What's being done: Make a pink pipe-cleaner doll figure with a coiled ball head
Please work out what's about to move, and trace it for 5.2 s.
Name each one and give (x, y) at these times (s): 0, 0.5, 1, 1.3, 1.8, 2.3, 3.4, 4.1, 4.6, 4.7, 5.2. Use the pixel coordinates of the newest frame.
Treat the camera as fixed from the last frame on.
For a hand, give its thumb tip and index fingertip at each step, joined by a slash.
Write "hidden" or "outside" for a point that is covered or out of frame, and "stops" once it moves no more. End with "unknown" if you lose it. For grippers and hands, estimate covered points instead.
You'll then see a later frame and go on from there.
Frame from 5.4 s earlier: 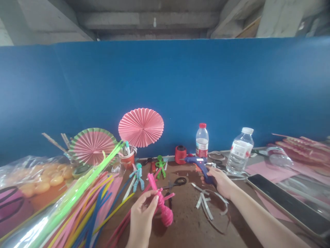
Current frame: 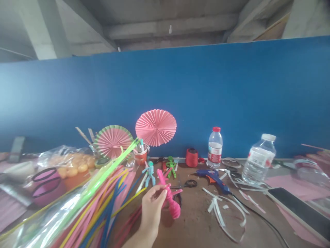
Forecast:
pink pipe-cleaner doll: (171, 200) (171, 201) (183, 208) (182, 208) (183, 209) (183, 214) (185, 217) (184, 216) stops
left hand: (167, 190)/(167, 188) (168, 193)/(170, 192) (179, 212)/(189, 212) (178, 210)/(186, 212) (179, 207)/(183, 208) (179, 210)/(186, 211) (183, 213)/(189, 215) (182, 211)/(189, 213) (180, 210)/(187, 211) stops

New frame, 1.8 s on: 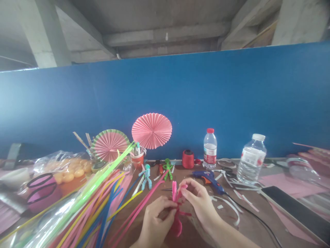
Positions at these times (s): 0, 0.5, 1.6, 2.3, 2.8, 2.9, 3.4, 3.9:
pink pipe-cleaner doll: (176, 210) (177, 215) (178, 218) stops
left hand: (173, 208)/(177, 209) (173, 211)/(180, 212) (177, 215)/(183, 215) (176, 212)/(182, 214) (175, 212)/(181, 212) stops
right hand: (181, 187)/(182, 188) (186, 194)/(177, 197) (184, 189)/(185, 197) (211, 159)/(214, 170) (242, 158)/(241, 154) (224, 157)/(222, 164) (199, 170)/(200, 175) (183, 190)/(179, 199)

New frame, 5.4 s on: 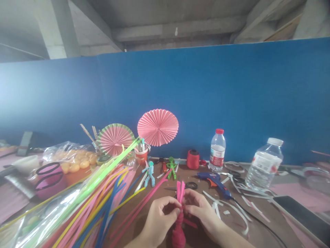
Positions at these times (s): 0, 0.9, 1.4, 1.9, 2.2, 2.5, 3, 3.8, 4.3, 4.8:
pink pipe-cleaner doll: (180, 218) (179, 217) (179, 216) (178, 212) (176, 208) (175, 208) (175, 208) (175, 208) (173, 203) (174, 202)
blue hot glue gun: (215, 179) (215, 179) (215, 179) (215, 179) (215, 179) (215, 178) (215, 177) (220, 169) (210, 173) (204, 187)
left hand: (177, 210)/(182, 210) (176, 208)/(181, 207) (177, 207)/(181, 207) (178, 205)/(178, 203) (176, 200)/(175, 198) (174, 199)/(174, 198) (174, 201)/(174, 198) (174, 200)/(175, 198) (172, 195)/(172, 193) (173, 195)/(173, 193)
right hand: (186, 209)/(182, 200) (183, 202)/(184, 197) (183, 201)/(184, 197) (186, 197)/(185, 196) (191, 191)/(190, 190) (222, 179)/(224, 181) (218, 182)/(222, 188) (224, 178)/(223, 175) (202, 185)/(201, 182) (199, 204)/(200, 203)

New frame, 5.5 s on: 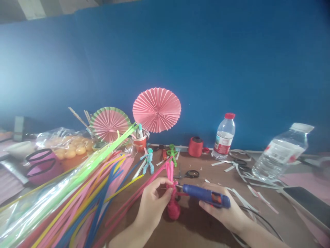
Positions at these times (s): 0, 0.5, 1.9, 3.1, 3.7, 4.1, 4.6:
pink pipe-cleaner doll: (173, 196) (172, 195) (172, 195) (172, 194) (172, 191) (175, 194) (186, 211)
blue hot glue gun: (210, 196) (210, 195) (209, 195) (210, 194) (203, 183) (202, 179) (207, 181)
left hand: (172, 189)/(173, 187) (172, 187)/(173, 186) (171, 187)/(173, 186) (171, 187)/(172, 185) (170, 184)/(169, 183) (172, 186)/(171, 185) (186, 200)/(182, 197)
right hand: (201, 200)/(203, 202) (201, 199)/(203, 201) (200, 200)/(204, 203) (201, 198)/(204, 201) (211, 188)/(208, 179) (216, 183)/(209, 181) (195, 198)/(192, 201)

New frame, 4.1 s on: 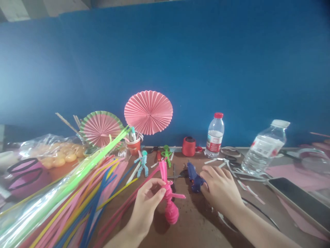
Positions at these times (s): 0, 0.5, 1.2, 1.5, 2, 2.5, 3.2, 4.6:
pink pipe-cleaner doll: (169, 196) (179, 212) (180, 215) (181, 216) (181, 216) (180, 215) (181, 216) (182, 218)
left hand: (165, 188)/(165, 187) (179, 201)/(175, 198) (181, 203)/(178, 200) (181, 204)/(178, 201) (182, 207)/(181, 206) stops
right hand: (208, 181)/(202, 179) (187, 198)/(185, 201) (187, 200)/(187, 207) (185, 200)/(188, 206) (186, 205)/(190, 206) (183, 204)/(185, 206) (184, 205)/(185, 207) (184, 205)/(190, 211)

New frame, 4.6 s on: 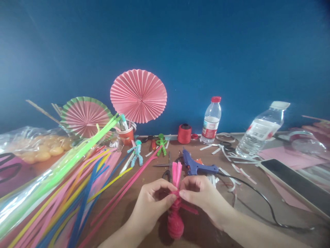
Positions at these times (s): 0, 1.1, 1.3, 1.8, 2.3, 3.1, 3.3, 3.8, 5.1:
left hand: (177, 196)/(177, 194) (177, 198)/(179, 196) (177, 198)/(179, 196) (176, 198)/(179, 197) (176, 198)/(179, 197) (176, 200)/(180, 199) (176, 200)/(179, 198) (177, 202)/(181, 199) (174, 200)/(180, 193)
right hand: (179, 192)/(184, 197) (179, 196)/(184, 199) (179, 195)/(183, 199) (180, 197)/(183, 200) (180, 197)/(183, 200) (180, 196)/(183, 200) (181, 197)/(184, 201) (182, 198)/(185, 202) (181, 195)/(183, 198)

